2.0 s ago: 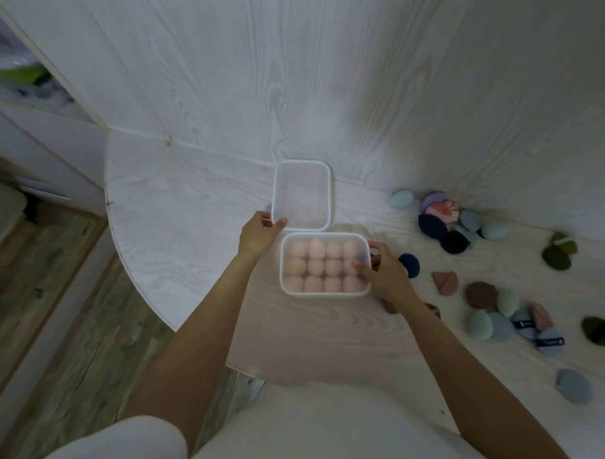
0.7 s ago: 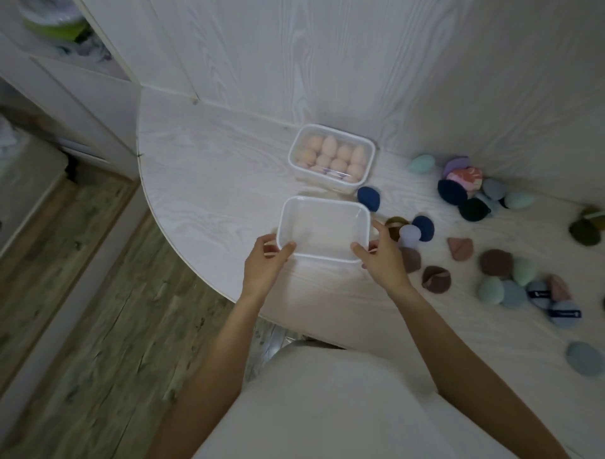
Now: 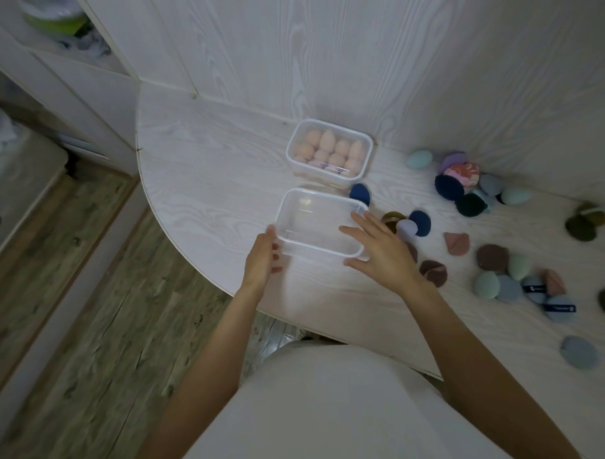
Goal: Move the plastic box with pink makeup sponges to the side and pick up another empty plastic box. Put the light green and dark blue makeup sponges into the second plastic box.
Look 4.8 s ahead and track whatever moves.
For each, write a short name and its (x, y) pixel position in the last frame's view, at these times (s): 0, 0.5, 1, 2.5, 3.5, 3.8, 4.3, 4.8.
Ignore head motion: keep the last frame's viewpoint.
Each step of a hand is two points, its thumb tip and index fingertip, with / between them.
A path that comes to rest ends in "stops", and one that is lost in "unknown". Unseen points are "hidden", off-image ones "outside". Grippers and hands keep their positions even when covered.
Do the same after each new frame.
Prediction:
clear box with white-rimmed hinged lid: (320, 225) (299, 226) (337, 206) stops
light green makeup sponge: (486, 285) (486, 285) hidden (483, 280) (374, 201) (320, 218) hidden hidden
light green makeup sponge: (519, 266) (519, 266) (519, 266) (519, 266) (448, 246) (367, 219) (357, 225) (331, 226)
left hand: (273, 226)/(278, 236) (249, 230)/(250, 226) (298, 220)/(296, 216) (441, 234)/(448, 213) (377, 202)/(376, 191) (322, 224)/(324, 215) (312, 253)/(311, 246) (303, 251)/(313, 237)
right hand: (344, 258)/(341, 225) (345, 164)/(350, 171) (374, 155)/(380, 140) (474, 281)/(486, 263) (445, 251)/(449, 235) (365, 221)/(370, 205) (361, 229)/(363, 216) (326, 226)/(335, 217)

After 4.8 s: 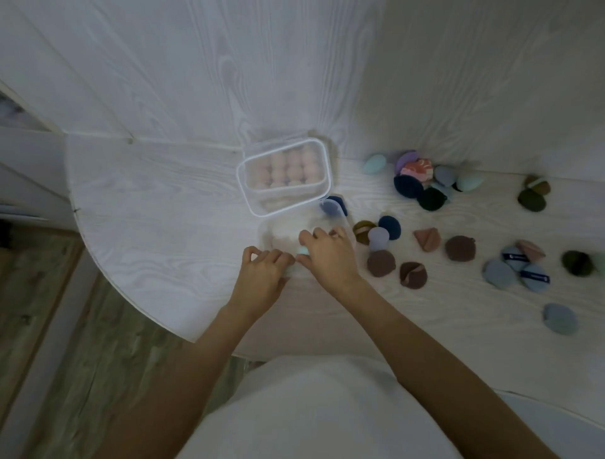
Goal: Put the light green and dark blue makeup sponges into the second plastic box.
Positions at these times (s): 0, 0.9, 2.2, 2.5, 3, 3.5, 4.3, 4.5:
light green makeup sponge: (374, 164) (374, 164) (330, 224) (317, 248) (331, 248) (323, 253) stops
left hand: (281, 284)/(287, 267) (278, 279)/(288, 246) (302, 269)/(297, 253) (302, 273)/(297, 252) (316, 271)/(327, 248) (326, 268)/(322, 238) (439, 239)/(432, 223) (433, 248)/(429, 233)
right hand: (298, 253)/(306, 241) (292, 246)/(308, 253) (336, 228)/(339, 222) (326, 236)/(323, 234) (358, 239)/(355, 240) (355, 251)/(345, 241) (489, 197)/(474, 173) (477, 191)/(472, 172)

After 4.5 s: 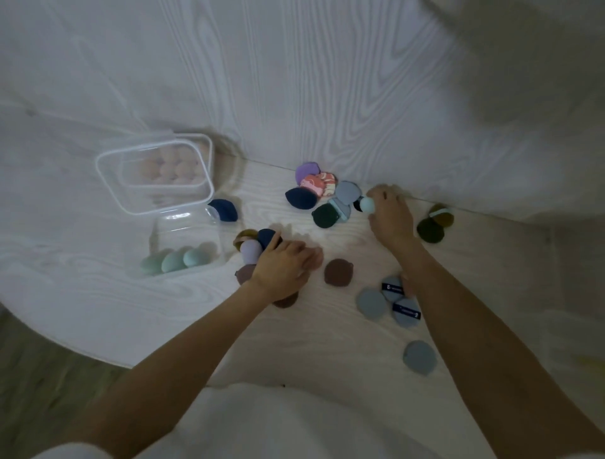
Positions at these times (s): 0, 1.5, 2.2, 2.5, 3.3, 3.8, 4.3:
light green makeup sponge: (368, 204) (199, 255) (204, 253) stops
dark blue makeup sponge: (222, 210) (222, 210) (218, 206) (216, 204) (152, 211) (182, 232) (163, 227)
dark blue makeup sponge: (268, 238) (268, 238) (270, 233) (277, 227) (198, 229) (203, 226) (204, 226)
left hand: (309, 269)/(313, 251) (185, 272)/(191, 247) (228, 213)/(244, 204) (235, 212)/(239, 208) (150, 228)/(137, 215) (180, 232)/(177, 217) (163, 238)/(168, 216)
right hand: (373, 214)/(373, 194) (196, 238)/(204, 241) (268, 240)/(268, 217) (272, 233)/(282, 208) (196, 240)/(205, 220) (198, 233)/(208, 214) (200, 234)/(213, 219)

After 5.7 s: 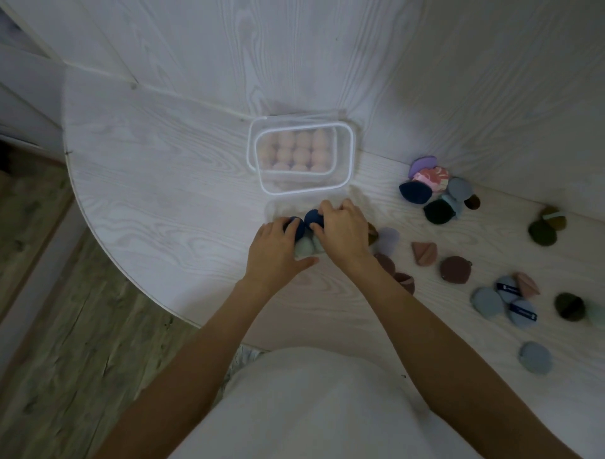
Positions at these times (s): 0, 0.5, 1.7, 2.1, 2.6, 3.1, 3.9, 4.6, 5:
dark blue makeup sponge: (415, 191) (415, 191) (336, 222) (336, 222) (335, 228) stops
lavender makeup sponge: (387, 240) hidden hidden hidden (391, 239) (326, 203) (332, 216) (328, 213) (328, 213)
left hand: (316, 260)/(298, 220) (323, 258)/(316, 216) (323, 266)/(312, 223) (325, 262)/(315, 220) (333, 262)/(323, 212) (327, 261)/(315, 224) (328, 268)/(322, 221) (427, 327)/(438, 302) (451, 330)/(461, 303)
right hand: (313, 218)/(323, 208) (357, 205)/(353, 203) (346, 233)/(351, 233) (343, 224)/(341, 218) (383, 239)/(403, 235) (331, 218)/(327, 208) (335, 230)/(333, 219) (521, 359)/(540, 338) (590, 322)/(599, 303)

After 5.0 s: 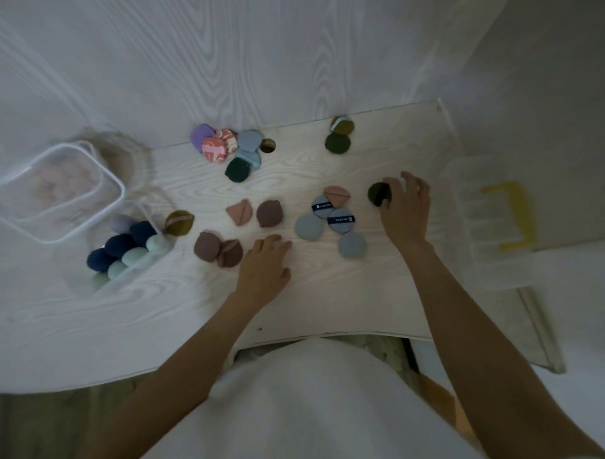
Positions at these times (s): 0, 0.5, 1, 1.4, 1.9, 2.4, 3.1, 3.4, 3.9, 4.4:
clear box with white-rimmed hinged lid: (118, 249) (118, 249) (118, 249) (118, 249) (118, 249) (118, 249) (120, 246) (120, 242) (140, 241) (145, 237)
light green makeup sponge: (401, 187) (378, 192) (325, 205) (190, 232) (76, 233) (93, 243) stops
dark green puff with black strap: (379, 194) (372, 192) (315, 212) stops
left hand: (285, 268)/(288, 240) (280, 273)/(286, 245) (276, 271)/(283, 246) (126, 285)/(119, 268) (99, 286)/(86, 255) (108, 286)/(90, 264) outside/(1, 220) outside/(14, 232) (88, 282)/(48, 263) (76, 280)/(56, 273)
right hand: (389, 199)/(390, 179) (375, 200)/(379, 184) (327, 215)/(317, 196) (173, 239)/(173, 219) (68, 244)/(66, 231) (91, 234)/(98, 235) (71, 170)/(80, 152) (70, 142)/(69, 161) (132, 276)/(126, 230) (136, 227)/(138, 211)

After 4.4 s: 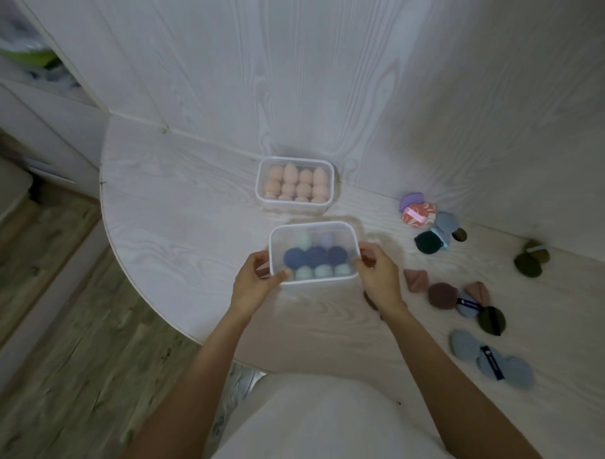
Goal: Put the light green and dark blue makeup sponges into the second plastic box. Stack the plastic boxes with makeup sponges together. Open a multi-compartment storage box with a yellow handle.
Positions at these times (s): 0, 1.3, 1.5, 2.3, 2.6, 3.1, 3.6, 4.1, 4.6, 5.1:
clear box with white-rimmed hinged lid: (315, 253) (284, 156) stops
left hand: (288, 271)/(269, 254) (480, 345)/(482, 339) (560, 385)/(558, 372) (569, 422)/(531, 374) (583, 413)/(559, 404) outside/(587, 387) (595, 409)/(589, 372) (563, 445)/(601, 412) (556, 436)/(596, 402) outside
right hand: (357, 255)/(359, 242) (573, 408)/(570, 389) outside outside outside outside outside outside outside outside

